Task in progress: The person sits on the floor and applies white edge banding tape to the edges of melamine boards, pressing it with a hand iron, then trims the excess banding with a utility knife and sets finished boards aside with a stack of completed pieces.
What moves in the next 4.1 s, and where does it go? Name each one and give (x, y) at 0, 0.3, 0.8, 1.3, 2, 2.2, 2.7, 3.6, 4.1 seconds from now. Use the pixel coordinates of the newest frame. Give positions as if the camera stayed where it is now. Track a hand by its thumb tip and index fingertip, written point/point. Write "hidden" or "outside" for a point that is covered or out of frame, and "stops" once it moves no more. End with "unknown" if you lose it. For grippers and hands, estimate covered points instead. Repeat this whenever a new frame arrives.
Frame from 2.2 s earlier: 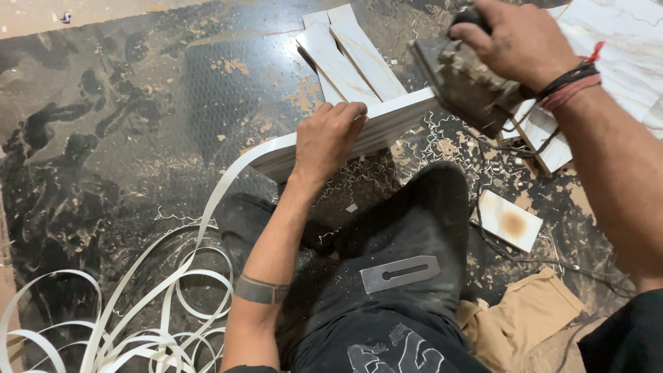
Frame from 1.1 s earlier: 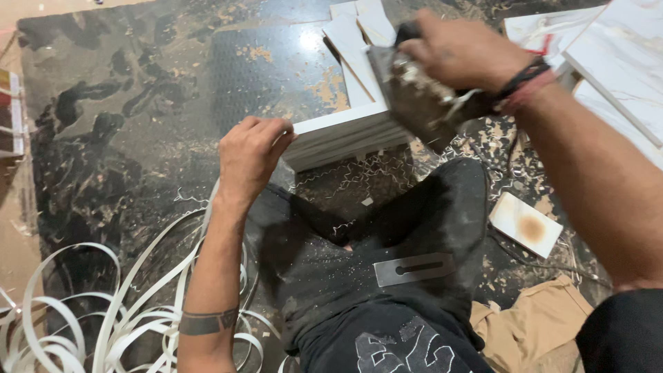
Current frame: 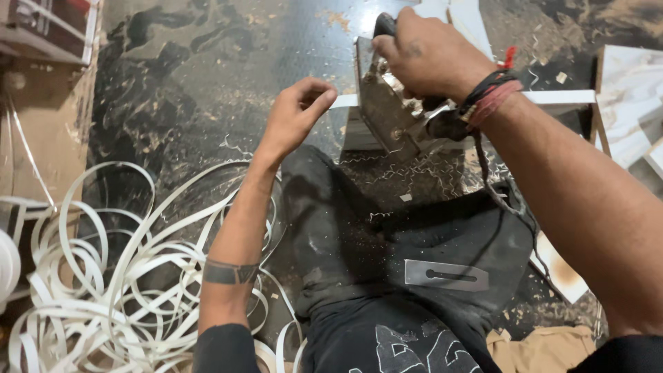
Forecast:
old metal hand iron: (399, 102) (393, 94) (386, 93) (386, 95) (386, 91) (393, 97) (586, 108) (373, 111) (649, 161)
large white marble-pattern board: (456, 116) (456, 116) (456, 116) (456, 116) (456, 116) (463, 118) (446, 125) (475, 124) (443, 125)
long white edge banding tape: (249, 176) (254, 170) (248, 165) (272, 199) (292, 205) (252, 196) stops
left hand: (334, 97)/(332, 94) (351, 99)/(347, 103) (353, 90)/(347, 99) (350, 108)/(348, 115) (373, 192)/(373, 186) (352, 130)/(342, 112) (350, 124)/(346, 110) (345, 126)/(344, 109) (338, 125)/(335, 110)
right hand: (380, 39)/(404, 37) (382, 36)/(405, 50) (383, 34)/(407, 42) (382, 35)/(406, 47) (375, 36)/(396, 44) (381, 40)/(403, 48) (601, 49)/(607, 73) (353, 65)/(376, 49) (659, 117)/outside

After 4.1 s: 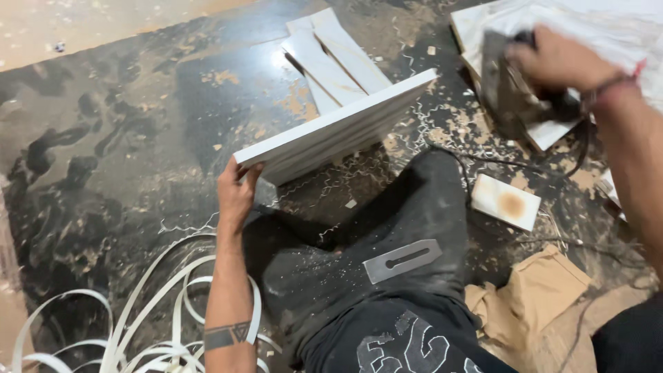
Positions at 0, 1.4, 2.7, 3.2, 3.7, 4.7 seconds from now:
old metal hand iron: (513, 88) (492, 175) stops
large white marble-pattern board: (334, 130) (334, 126) (337, 119) (356, 126) (347, 125) (344, 137)
left hand: (260, 164)/(253, 152) (208, 171)/(199, 163) (270, 160)/(255, 139) (283, 164)/(273, 147) (291, 155)/(277, 149) (275, 167)/(265, 161)
right hand: (508, 50)/(528, 48) (489, 115)/(498, 110) (401, 52)/(395, 50) (188, 182)/(189, 143) (401, 57)/(398, 60) (445, 85)/(446, 94)

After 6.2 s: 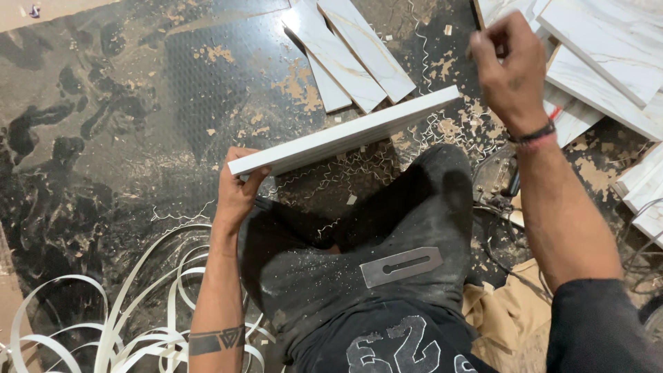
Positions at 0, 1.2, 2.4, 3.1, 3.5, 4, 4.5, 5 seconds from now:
large white marble-pattern board: (344, 137) (349, 137) (372, 179) (356, 157) (351, 154) (353, 151) (333, 150) (341, 145)
flat slotted metal blade: (401, 266) (401, 266) (323, 180) (295, 141) (318, 142) (302, 124) (350, 84) (308, 137)
left hand: (269, 166)/(261, 161) (271, 164)/(263, 155) (327, 167)/(339, 151) (307, 137)/(315, 124) (323, 143)/(338, 137) (371, 126)/(372, 117) (416, 99)/(423, 73) (305, 141)/(308, 128)
right hand: (484, 38)/(483, 46) (469, 67)/(471, 68) (470, 143)/(472, 121) (480, 104)/(441, 96) (466, 98)/(423, 103) (452, 104)/(411, 107) (430, 106)/(405, 95) (434, 82)/(494, 34)

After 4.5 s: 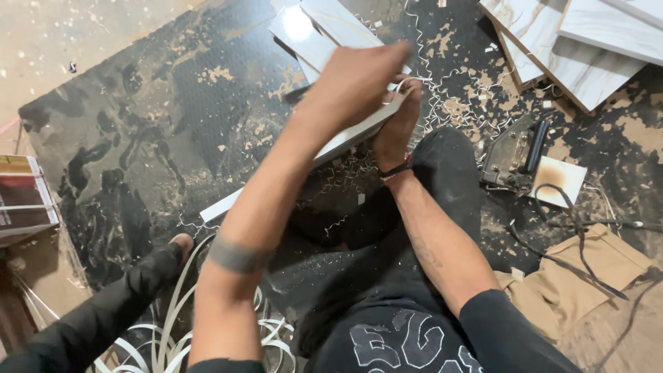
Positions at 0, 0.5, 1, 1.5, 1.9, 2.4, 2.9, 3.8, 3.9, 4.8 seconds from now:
large white marble-pattern board: (326, 150) (304, 154) (304, 156) (303, 159) (312, 160) (288, 161) (320, 158) outside outside outside
flat slotted metal blade: (326, 85) (291, 144) (325, 88) (404, 53) (292, 103) (355, 86) (402, 263) stops
left hand: (394, 89)/(396, 61) (285, 149)/(284, 137) (280, 167)/(247, 143) (262, 186)/(237, 177) (278, 181)/(234, 162) (268, 181)/(249, 167) (266, 197)/(251, 185) (266, 243)/(254, 230) (267, 240)/(256, 228) (313, 294)/(308, 276)
right hand: (418, 92)/(393, 84) (415, 67)/(465, 6) (309, 72)/(307, 45) (371, 106)/(354, 107) (262, 163)/(264, 163) (341, 101)/(344, 88) (358, 230)/(348, 210) unknown

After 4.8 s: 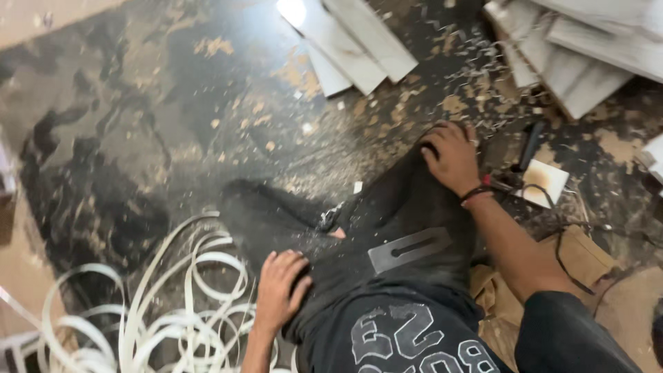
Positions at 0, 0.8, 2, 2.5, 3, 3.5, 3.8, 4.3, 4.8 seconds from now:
long white edge banding tape: (181, 269) (181, 269) (180, 246) (163, 262) (228, 304) (236, 297) (207, 230) (180, 207) (132, 165)
flat slotted metal blade: (409, 250) (409, 250) (404, 224) (394, 222) (392, 216) (390, 218) (385, 224) hidden hidden
left hand: (306, 279)/(302, 260) (258, 247)/(247, 235) (199, 199)/(187, 194) (207, 257)/(208, 252) (266, 268)/(250, 262) (280, 282)/(268, 276) (221, 250)/(220, 242) (165, 220)/(155, 200) (130, 181)/(123, 180)
right hand: (424, 152)/(425, 143) (413, 244)/(396, 216) (416, 207)/(419, 203) (404, 203)/(411, 200) (400, 196)/(411, 193) (398, 198)/(409, 194) (395, 202)/(401, 199) (496, 103)/(494, 103) (460, 138)/(468, 131)

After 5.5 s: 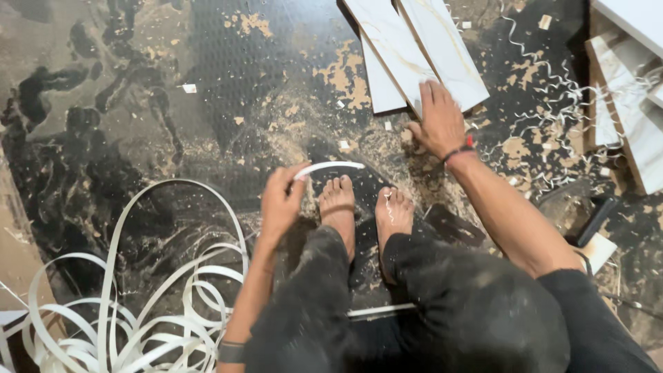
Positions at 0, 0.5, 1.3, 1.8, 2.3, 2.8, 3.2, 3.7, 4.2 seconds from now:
old metal hand iron: (580, 216) (580, 216) (580, 216) (580, 216) (580, 216) (580, 216) (560, 220) (477, 124) (424, 109)
long white edge banding tape: (306, 172) (300, 197) (291, 152) (312, 137) (309, 131) (311, 136) (311, 136) (307, 136) (287, 140)
narrow marble-pattern board: (392, 50) (363, 137) (363, 131) (370, 129) (370, 126) (370, 123) (369, 127) (371, 127) (352, 131)
left hand: (301, 179)/(305, 166) (340, 180)/(338, 160) (351, 137)/(359, 118) (302, 140)/(304, 130) (370, 134)/(386, 117) (377, 129)/(389, 123) (380, 128)/(390, 122) (381, 124)/(391, 121) (367, 127)/(368, 120)
right hand: (406, 122)/(421, 76) (423, 142)/(412, 125) (398, 125)/(394, 112) (442, 115)/(437, 104) (438, 116)/(439, 101) (531, 130)/(542, 118) (596, 191)/(580, 199) (499, 87)/(499, 104) (426, 72)/(439, 77)

